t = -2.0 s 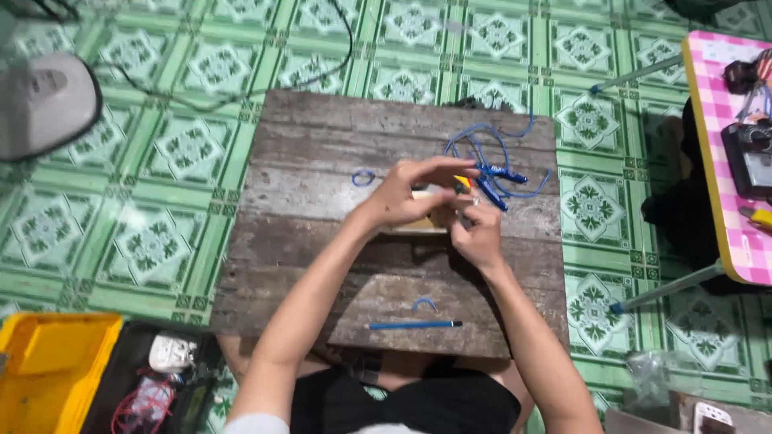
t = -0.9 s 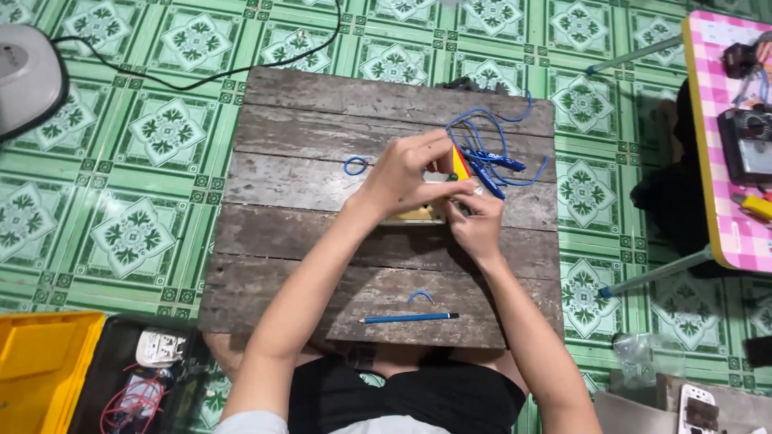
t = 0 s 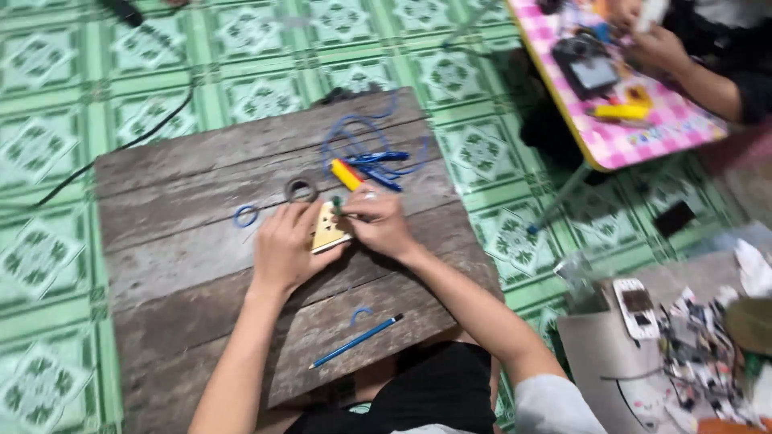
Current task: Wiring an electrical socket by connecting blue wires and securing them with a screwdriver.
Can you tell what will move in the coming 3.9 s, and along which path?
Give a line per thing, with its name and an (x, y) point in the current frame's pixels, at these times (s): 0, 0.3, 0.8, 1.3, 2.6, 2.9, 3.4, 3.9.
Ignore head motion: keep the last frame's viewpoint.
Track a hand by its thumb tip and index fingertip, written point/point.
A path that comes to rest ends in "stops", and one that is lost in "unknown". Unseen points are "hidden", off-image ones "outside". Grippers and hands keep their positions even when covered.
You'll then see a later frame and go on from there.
small green screwdriver: (337, 209) (344, 201) (344, 207) (341, 207) (384, 225) (371, 241) stops
large yellow and red screwdriver: (349, 177) (349, 177) (349, 177) (349, 177) (349, 177) (361, 184) (382, 155) (369, 178)
left hand: (345, 245)/(321, 200) (346, 243)/(329, 199) (343, 228)/(338, 208) (340, 210)/(339, 210) (349, 253)/(337, 201) (360, 250)/(336, 204) (358, 246)/(343, 215) (355, 247)/(342, 221)
right hand: (337, 213)/(341, 215) (340, 212)/(338, 213) (338, 216)/(340, 213) (356, 218)/(349, 198) (372, 194)/(369, 180) (371, 201)/(377, 186) (369, 180)/(375, 144) (346, 207)/(363, 173)

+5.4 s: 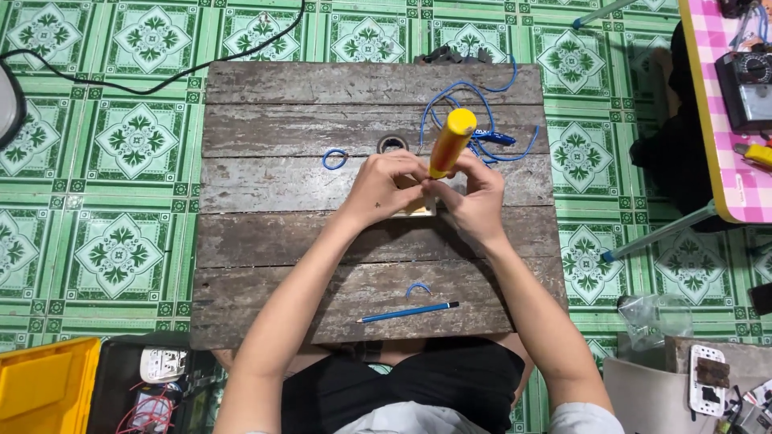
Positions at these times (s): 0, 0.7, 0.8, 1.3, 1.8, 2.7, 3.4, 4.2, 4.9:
large yellow and red screwdriver: (450, 147) (447, 155) (446, 155) (470, 158) (444, 158) (437, 147) (444, 150) (446, 148) (461, 149)
left hand: (427, 185)/(423, 188) (429, 191)/(424, 191) (433, 189)/(427, 189) (431, 193)/(426, 187) (432, 197)/(426, 186) (436, 196)/(433, 192) (434, 193)/(431, 190) (434, 191)/(434, 189) (433, 206)/(435, 183)
right hand: (417, 185)/(431, 166) (425, 185)/(429, 177) (414, 188)/(423, 175) (421, 180)/(424, 166) (421, 186)/(433, 180) (434, 182)/(442, 176) (430, 185)/(438, 177) stops

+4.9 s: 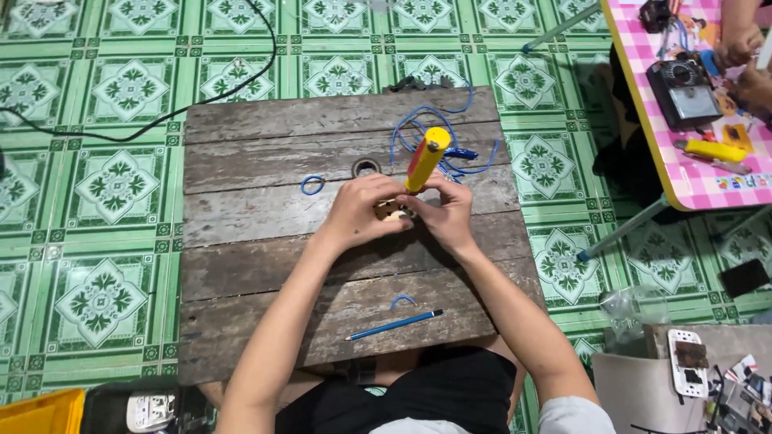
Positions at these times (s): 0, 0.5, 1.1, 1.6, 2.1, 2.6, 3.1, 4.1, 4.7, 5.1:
white and cream electrical socket: (382, 209) (380, 211) (381, 214) (381, 213) (382, 212) (382, 212) (383, 212) (380, 212) (388, 235) (395, 240)
large yellow and red screwdriver: (426, 162) (423, 165) (434, 152) (422, 163) (425, 155) (432, 149) (431, 152) (440, 155) (488, 125) (485, 132)
left hand: (405, 217)/(405, 196) (403, 230)/(404, 197) (405, 233)/(403, 196) (411, 236)/(394, 181) (418, 239)/(393, 185) (415, 236)/(393, 184) (417, 237)/(395, 184) (360, 241)/(368, 182) (368, 264)/(414, 218) (391, 265)/(377, 219)
right hand: (397, 197)/(406, 190) (397, 199)/(404, 191) (393, 199)/(400, 186) (396, 195)/(397, 189) (397, 196)/(397, 186) (398, 193)/(397, 180) (397, 192)/(395, 186) (403, 192)/(405, 183) (435, 178)/(447, 164) (434, 179)/(446, 171)

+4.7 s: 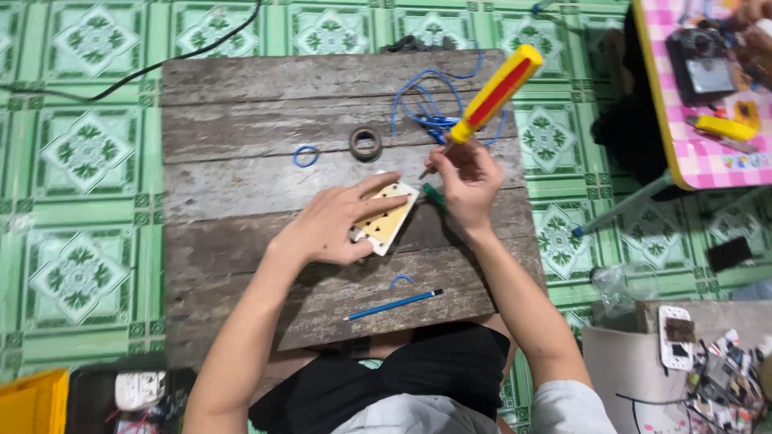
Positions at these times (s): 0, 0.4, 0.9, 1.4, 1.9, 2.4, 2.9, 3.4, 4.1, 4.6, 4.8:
white and cream electrical socket: (384, 216) (390, 221) (360, 203) (366, 201) (368, 201) (377, 196) (365, 203) (376, 206) (376, 193) (366, 179) (370, 183)
large yellow and red screwdriver: (492, 98) (487, 105) (468, 109) (430, 131) (416, 154) (405, 148) (405, 150) (402, 157) (425, 155) (395, 138) (389, 141)
left hand: (363, 245)/(411, 197) (387, 246)/(372, 199) (391, 227)/(360, 181) (396, 220)/(378, 174) (397, 216)/(386, 180) (405, 213)/(392, 151) (408, 158)/(427, 134) (410, 159)/(429, 140) (419, 156)/(440, 135) (407, 146)/(410, 116) (402, 131)/(403, 114)
right hand: (433, 155)/(447, 140) (432, 156)/(446, 147) (413, 165)/(429, 154) (386, 179)/(400, 169) (384, 185)/(397, 182) (389, 181)/(397, 183) (379, 187)/(386, 182) (387, 188)/(390, 182) (359, 204)/(373, 160) (362, 198)/(373, 155) (368, 195)/(375, 168)

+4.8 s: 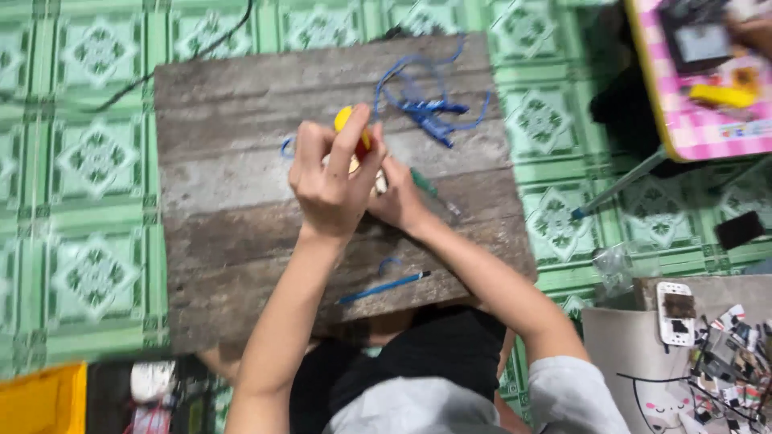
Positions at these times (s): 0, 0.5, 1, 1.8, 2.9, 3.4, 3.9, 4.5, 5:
white and cream electrical socket: (358, 177) (358, 183) (360, 188) (360, 188) (344, 186) (346, 190) stops
large yellow and red screwdriver: (355, 133) (398, 138) (368, 138) (367, 142) (391, 131) (404, 140) (385, 133) (404, 141) (395, 140)
left hand: (369, 122)/(365, 105) (375, 125)/(424, 96) (416, 116)/(363, 120) (387, 169)/(382, 174) (383, 171)/(380, 161) stops
right hand: (356, 189)/(361, 162) (346, 190)/(359, 153) (366, 173)/(372, 175) (371, 177)/(378, 184) (375, 173)/(377, 170) (376, 177)/(377, 170) (374, 178)/(373, 171) (376, 178)/(375, 176) (370, 180)/(373, 175)

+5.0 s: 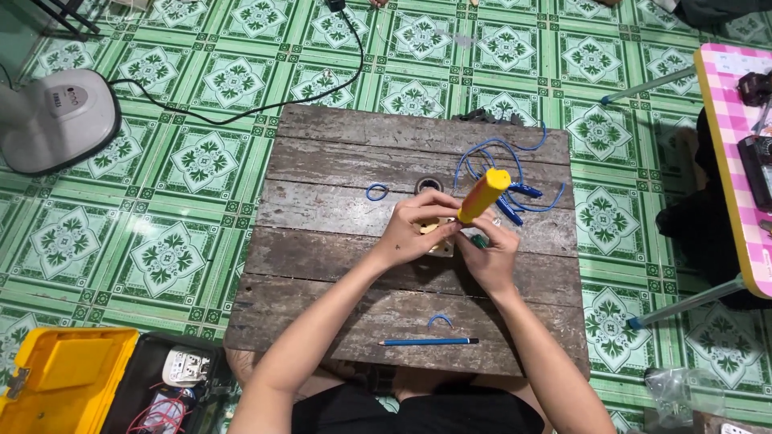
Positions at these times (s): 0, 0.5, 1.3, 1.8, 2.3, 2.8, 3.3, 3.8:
large yellow and red screwdriver: (481, 198) (481, 193) (491, 188) (501, 190) (492, 186) (515, 174) (558, 172) (524, 184)
left hand: (462, 226)/(466, 215) (461, 225)/(464, 215) (461, 222)/(466, 211) (450, 254)/(457, 203) (434, 257)/(444, 208) (445, 255)/(454, 205) (444, 252)/(459, 204) (459, 249)/(467, 216)
right hand: (447, 227)/(453, 223) (451, 226)/(450, 221) (454, 225)/(454, 220) (453, 224)/(453, 214) (457, 216)/(461, 213) (476, 212)/(484, 211) (498, 205)/(505, 197) (472, 217)/(486, 207)

